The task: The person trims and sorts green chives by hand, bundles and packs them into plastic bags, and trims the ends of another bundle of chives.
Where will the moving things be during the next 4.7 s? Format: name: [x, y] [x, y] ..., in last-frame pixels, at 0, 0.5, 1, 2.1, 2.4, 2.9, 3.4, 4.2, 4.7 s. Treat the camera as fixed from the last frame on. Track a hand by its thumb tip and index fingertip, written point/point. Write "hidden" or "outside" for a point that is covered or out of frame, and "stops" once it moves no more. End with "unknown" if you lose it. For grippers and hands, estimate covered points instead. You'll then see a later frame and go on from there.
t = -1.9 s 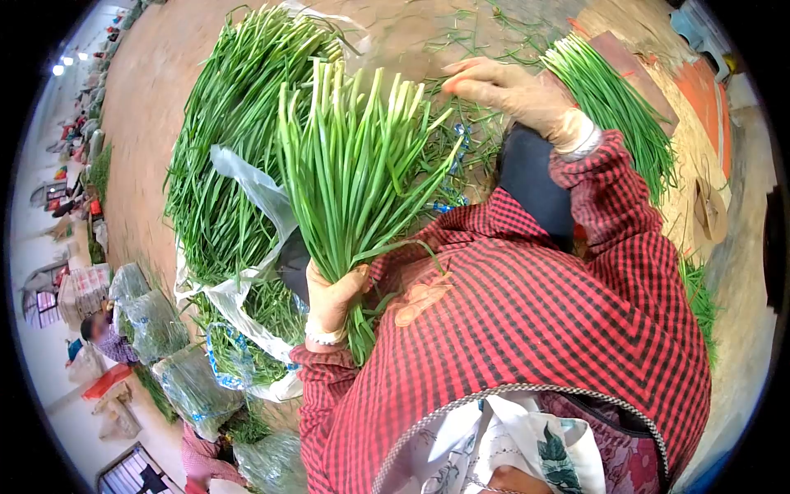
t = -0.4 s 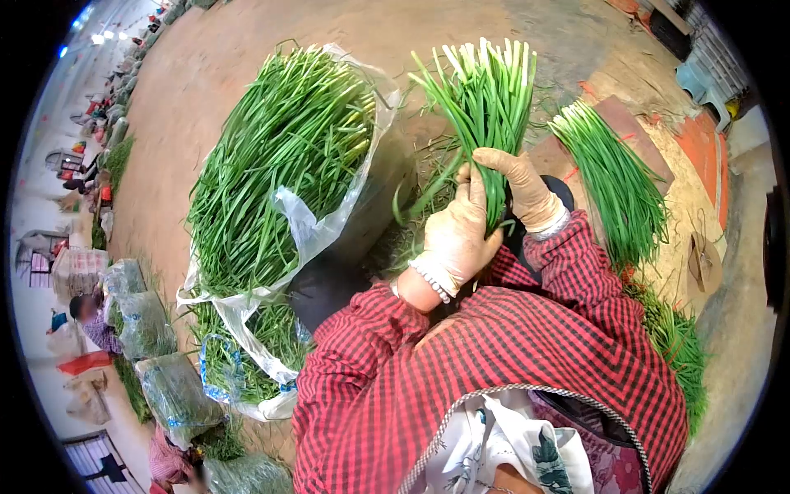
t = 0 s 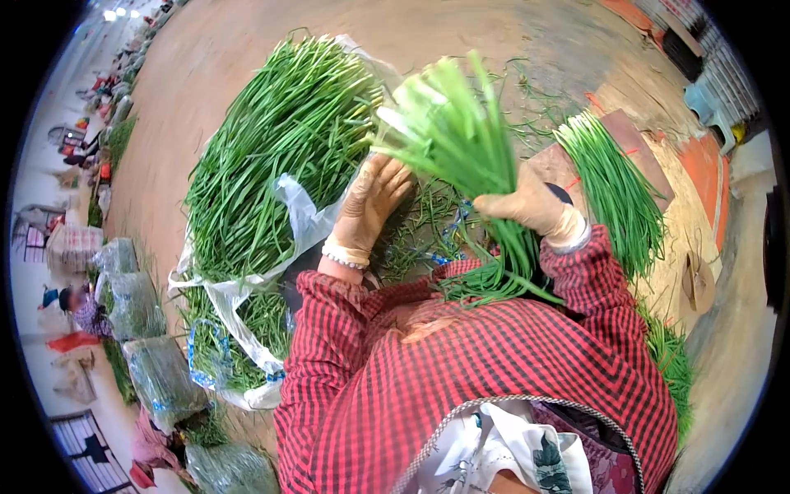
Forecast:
bunch of green chives: [475, 167] [413, 216] [408, 231] [324, 238] [327, 234] [365, 230] [387, 194] [516, 192] [497, 211]
left hand: [372, 161]/[398, 149] [358, 171]/[378, 135] [353, 170]/[366, 151] [231, 201]/[235, 183] [242, 198]/[243, 179] [318, 166]/[320, 150] [353, 131]/[349, 117] [427, 218]/[432, 209] [463, 185]/[472, 160]
right hand: [476, 202]/[467, 157] [432, 218]/[435, 193] [420, 209]/[424, 191] [386, 191]/[378, 173] [352, 214]/[365, 216] [401, 210]/[413, 214] [391, 204]/[406, 106] [583, 112]/[565, 88] [541, 133]/[514, 106]

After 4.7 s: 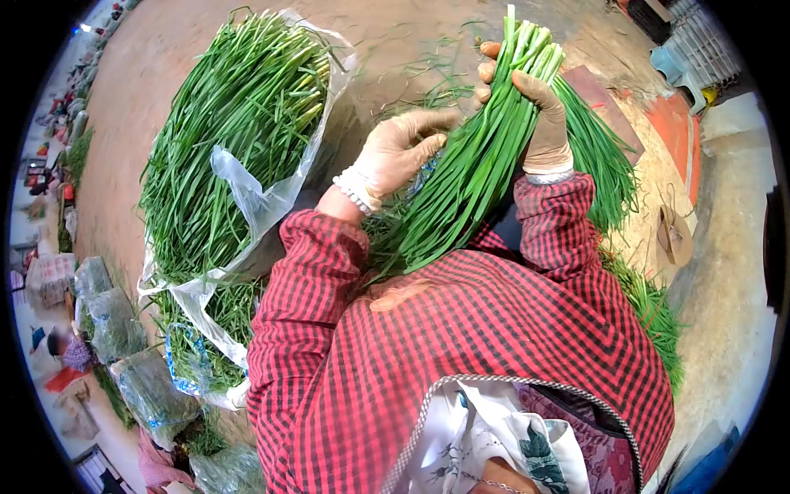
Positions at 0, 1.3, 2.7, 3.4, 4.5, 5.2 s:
bunch of green chives: [479, 161] [561, 182] [543, 120] hidden hidden hidden
bunch of green chives: hidden hidden hidden hidden [218, 79] [44, 276]
left hand: [436, 138]/[444, 111] [510, 164]/[524, 115] [340, 78]/[339, 60] [294, 85]/[246, 40] [228, 61]/[209, 53] unknown
right hand: [524, 75]/[489, 50] [636, 131]/[603, 75] [529, 77]/[547, 56] [280, 48]/[282, 34] [250, 15]/[233, 30] [243, 35]/[239, 41]

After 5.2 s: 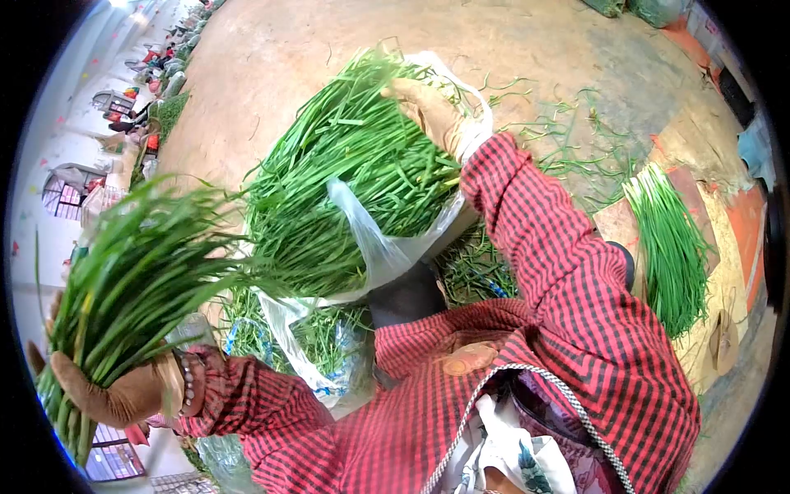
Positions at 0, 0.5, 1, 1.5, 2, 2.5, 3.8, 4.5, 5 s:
bunch of green chives: [130, 290] [557, 235] [559, 283] [527, 269] [508, 249] [458, 273] [476, 277] [464, 298] [490, 324]
left hand: [73, 336]/[49, 301] [474, 137]/[502, 134] [521, 246]/[550, 251] [525, 242]/[534, 247] [497, 306]/[505, 278] [446, 336]/[456, 302] [452, 344]/[463, 316] [448, 349]/[457, 322] [477, 367]/[492, 327]
right hand: [396, 79]/[386, 81] [543, 250]/[546, 153] [528, 260]/[538, 257] [522, 256]/[530, 257] [594, 178]/[573, 173] [581, 209]/[576, 203] [542, 258]/[526, 237] [576, 216]/[575, 178] [482, 246]/[476, 248]

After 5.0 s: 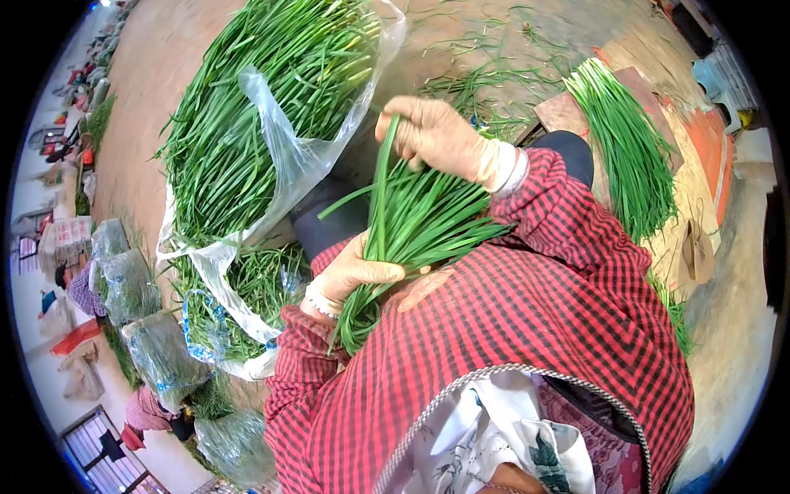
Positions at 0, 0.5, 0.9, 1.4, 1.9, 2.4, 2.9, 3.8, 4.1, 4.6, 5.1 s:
bunch of green chives: [413, 222] [384, 203] [401, 191] [384, 188] [381, 179] [387, 181] [400, 182] [365, 182] [378, 188] [386, 215] [373, 216]
left hand: [405, 274]/[419, 229] [372, 284]/[373, 245] [398, 262]/[394, 226] [376, 269]/[375, 235] [371, 263]/[367, 234] [382, 257]/[376, 225] [383, 250]/[382, 218] [311, 244]/[338, 189] [305, 238]/[345, 194] [328, 254]/[361, 208] [332, 260]/[337, 210]
right hand: [382, 133]/[379, 139] [489, 76]/[487, 65] [424, 129]/[428, 111] [529, 70]/[527, 61] [493, 75]/[483, 78] [437, 138]/[438, 135] [430, 109]/[429, 95] [462, 120]/[453, 116] [451, 128]/[467, 112] [431, 182]/[444, 169] [523, 114]/[526, 125]

